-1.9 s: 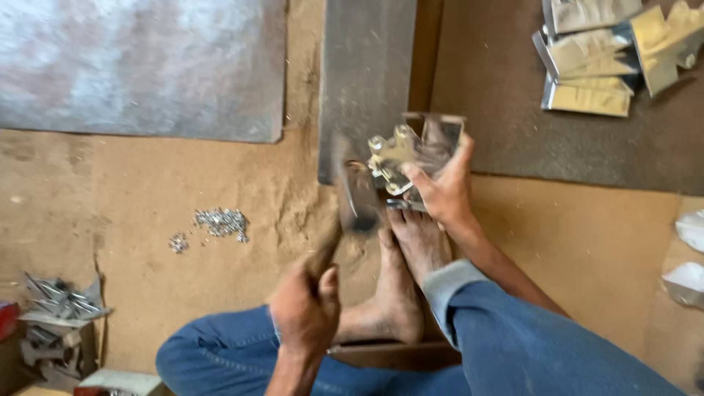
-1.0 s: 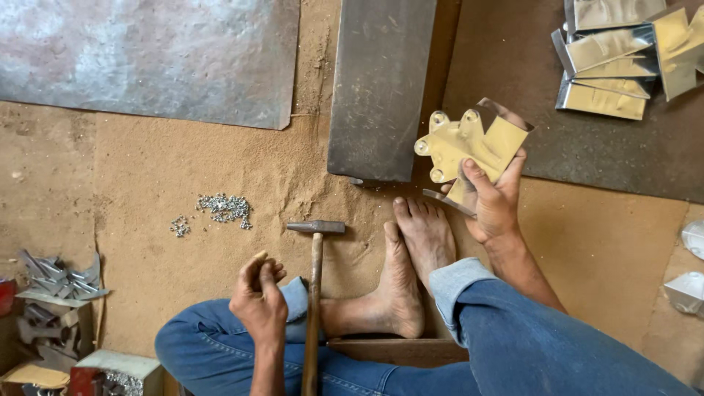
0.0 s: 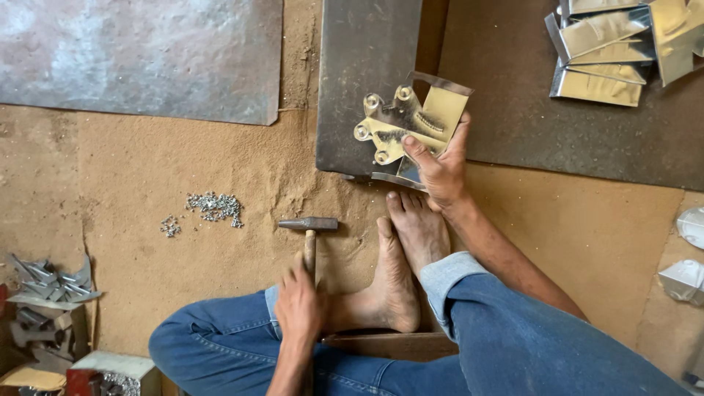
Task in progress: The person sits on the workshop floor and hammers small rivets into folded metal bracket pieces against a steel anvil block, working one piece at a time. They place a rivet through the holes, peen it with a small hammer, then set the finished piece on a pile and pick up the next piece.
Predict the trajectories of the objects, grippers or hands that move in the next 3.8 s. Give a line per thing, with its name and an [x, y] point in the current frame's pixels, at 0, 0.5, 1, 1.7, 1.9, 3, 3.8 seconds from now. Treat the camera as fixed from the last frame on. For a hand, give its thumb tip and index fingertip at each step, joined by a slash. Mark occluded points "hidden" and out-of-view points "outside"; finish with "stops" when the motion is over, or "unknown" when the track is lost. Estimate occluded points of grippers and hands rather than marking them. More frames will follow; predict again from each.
small wooden-handled hammer: [309, 259] [353, 264] [332, 311] [315, 290] [315, 290] [317, 278] [333, 305]
shiny lobed metal bracket: [414, 130] [401, 131] [401, 134] [407, 146] [409, 149] [405, 141] [404, 139]
left hand: [325, 273]/[304, 252] [346, 282]/[336, 267] [344, 269]/[331, 265] [215, 235]/[202, 228] [197, 227]/[177, 218] [329, 294]/[322, 273] [337, 274]/[323, 261]
right hand: [411, 140]/[444, 104] [398, 143]/[437, 110] [396, 147]/[435, 112] [420, 158]/[427, 94] [420, 161]/[423, 103] [395, 158]/[415, 104] [395, 158]/[409, 103]

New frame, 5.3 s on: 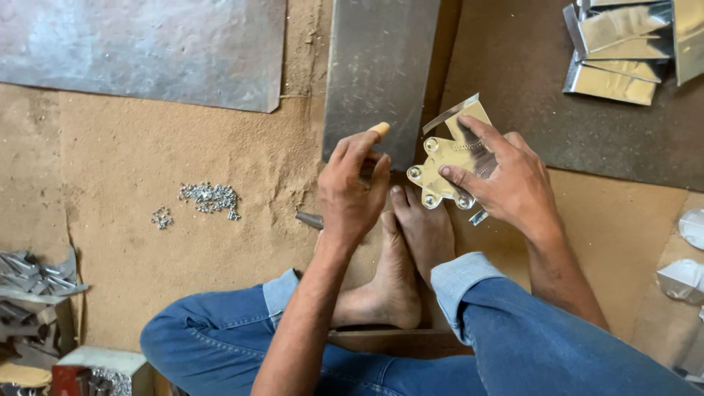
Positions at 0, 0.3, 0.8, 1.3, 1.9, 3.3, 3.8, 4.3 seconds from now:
small wooden-handled hammer: [312, 222] [312, 222] [323, 275] [352, 206] [300, 235] [302, 241] stops
shiny lobed metal bracket: [453, 157] [455, 158] [408, 150] [404, 147] [416, 160] outside hidden hidden
stack of shiny lobed brackets: [616, 48] [616, 48] [616, 48] [616, 48] [616, 48] [635, 21] [609, 27] outside
left hand: [378, 161]/[373, 131] [386, 149]/[382, 130] [327, 302]/[322, 277] [349, 249]/[339, 238] [358, 238]/[357, 231] [398, 220]/[411, 191] [378, 220]/[391, 202] [403, 221]/[412, 211]
right hand: [442, 174]/[466, 118] [445, 175]/[470, 119] [402, 174]/[414, 113] [402, 171]/[406, 114] [435, 163]/[459, 105] [559, 123]/[600, 47] [553, 91]/[569, 6] [607, 38]/outside

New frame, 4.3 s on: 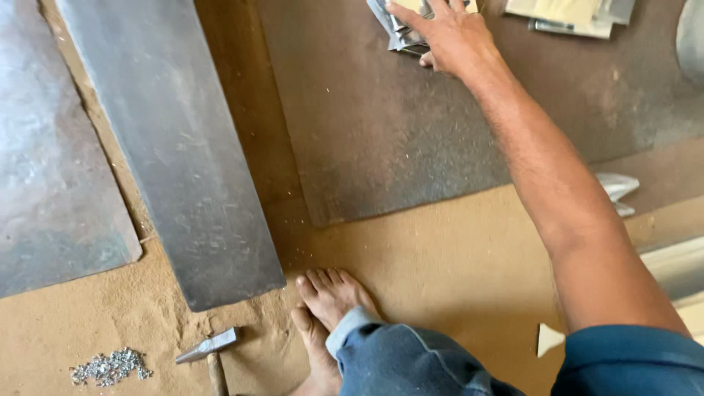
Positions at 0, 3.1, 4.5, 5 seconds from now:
small wooden-handled hammer: [216, 365] hidden [218, 366] [190, 381]
stack of shiny lobed brackets: [418, 20] hidden [250, 211] [250, 211]
rounded folded corner bracket: hidden outside [229, 238] [228, 234]
right hand: [428, 61]/[392, 11] outside [213, 231]/[244, 207] [222, 232]/[245, 212]

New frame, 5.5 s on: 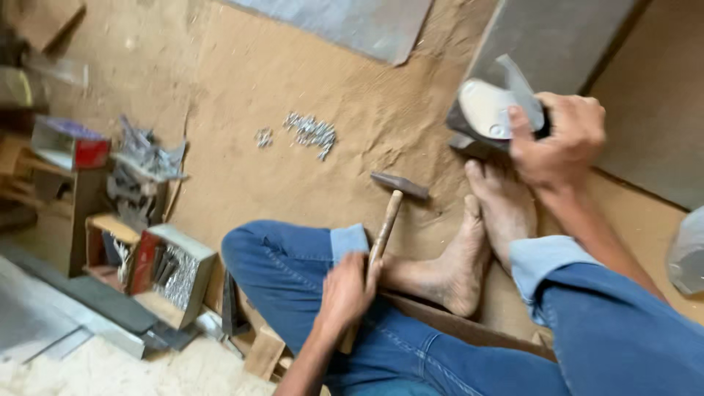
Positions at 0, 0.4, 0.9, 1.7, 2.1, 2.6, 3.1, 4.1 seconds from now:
small wooden-handled hammer: [381, 242] [373, 233] [373, 233] [391, 234] [433, 175] [425, 179] [395, 198] [425, 190]
rounded folded corner bracket: [497, 106] [503, 108] [534, 110] [500, 110] [497, 107] [497, 107] [492, 111] [559, 127]
left hand: [369, 254]/[360, 250] [321, 156]/[316, 156] [332, 156]/[331, 149] [389, 259]/[390, 236] [419, 216]/[409, 205] [419, 213]/[401, 204] [393, 237]/[383, 232] [412, 142]/[412, 128]
right hand: [511, 112]/[535, 104] [529, 106]/[524, 84] [575, 106]/[569, 94] [530, 107]/[545, 76] [523, 106]/[537, 79] [515, 106]/[534, 84] [529, 109]/[546, 86] [578, 122]/[588, 118]

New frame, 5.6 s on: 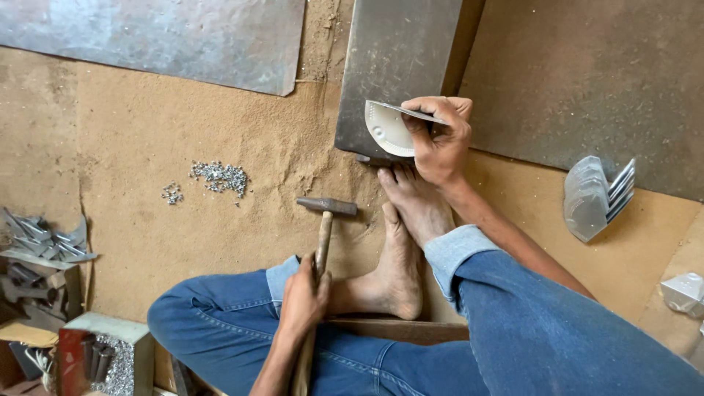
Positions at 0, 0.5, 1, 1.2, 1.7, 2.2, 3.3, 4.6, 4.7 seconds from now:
small wooden-handled hammer: [322, 251] [350, 209] [340, 192] [313, 233] [310, 261] [310, 261] [310, 261] [331, 181] [314, 203]
rounded folded corner bracket: [395, 125] [392, 123] [389, 125] [476, 86] [534, 103] stops
rounded folded corner bracket: hidden hidden hidden hidden hidden hidden [451, 129] [395, 135] [396, 131]
left hand: [330, 269]/[315, 242] [346, 245]/[334, 233] [337, 230]/[322, 223] [312, 276]/[306, 268] [232, 193]/[218, 194] [232, 183]/[232, 199] [366, 164]/[344, 142] [325, 231]/[308, 223] [320, 249]/[309, 243]
right hand: [404, 114]/[409, 109] [403, 113]/[405, 108] [402, 115]/[404, 110] [489, 101]/[488, 81] [550, 168]/[611, 149] [492, 196]/[522, 172] [466, 122]/[468, 104] [406, 125]/[407, 114] [410, 126]/[411, 114]

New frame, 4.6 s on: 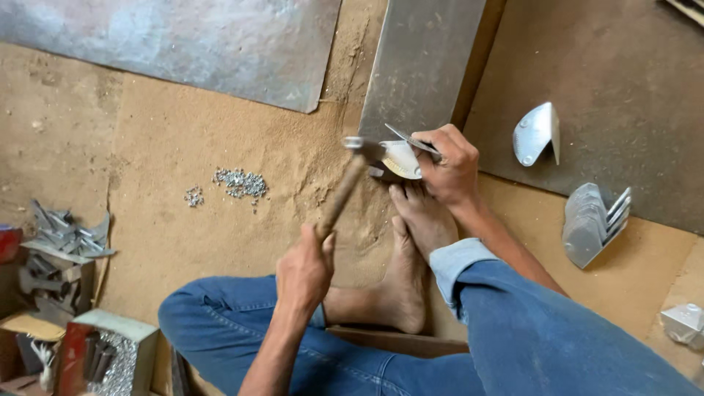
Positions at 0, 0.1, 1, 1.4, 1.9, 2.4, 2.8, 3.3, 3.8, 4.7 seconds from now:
small wooden-handled hammer: [341, 196] [323, 217] [322, 203] [322, 203] [348, 228] [354, 252] [338, 222] [334, 268] [322, 286] [322, 286]
rounded folded corner bracket: [406, 154] [407, 151] [442, 115] [444, 128] [402, 137] [404, 134] [403, 137] [417, 140] [428, 163] [451, 145]
left hand: [333, 243]/[317, 234] [327, 261]/[316, 255] [350, 161]/[352, 155] [351, 235]/[336, 209] [344, 271]/[338, 258] [355, 276]/[343, 259] [341, 249]/[322, 237] [324, 280]/[318, 274] [257, 209]/[245, 199] [401, 156]/[386, 143]
right hand: [417, 145]/[418, 135] [420, 147]/[422, 135] [450, 94]/[455, 88] [471, 126]/[470, 110] [415, 134]/[423, 114] [411, 134]/[420, 118] [409, 134]/[420, 120] [437, 147]/[441, 125] [428, 154]/[458, 112] [460, 138]/[469, 133]

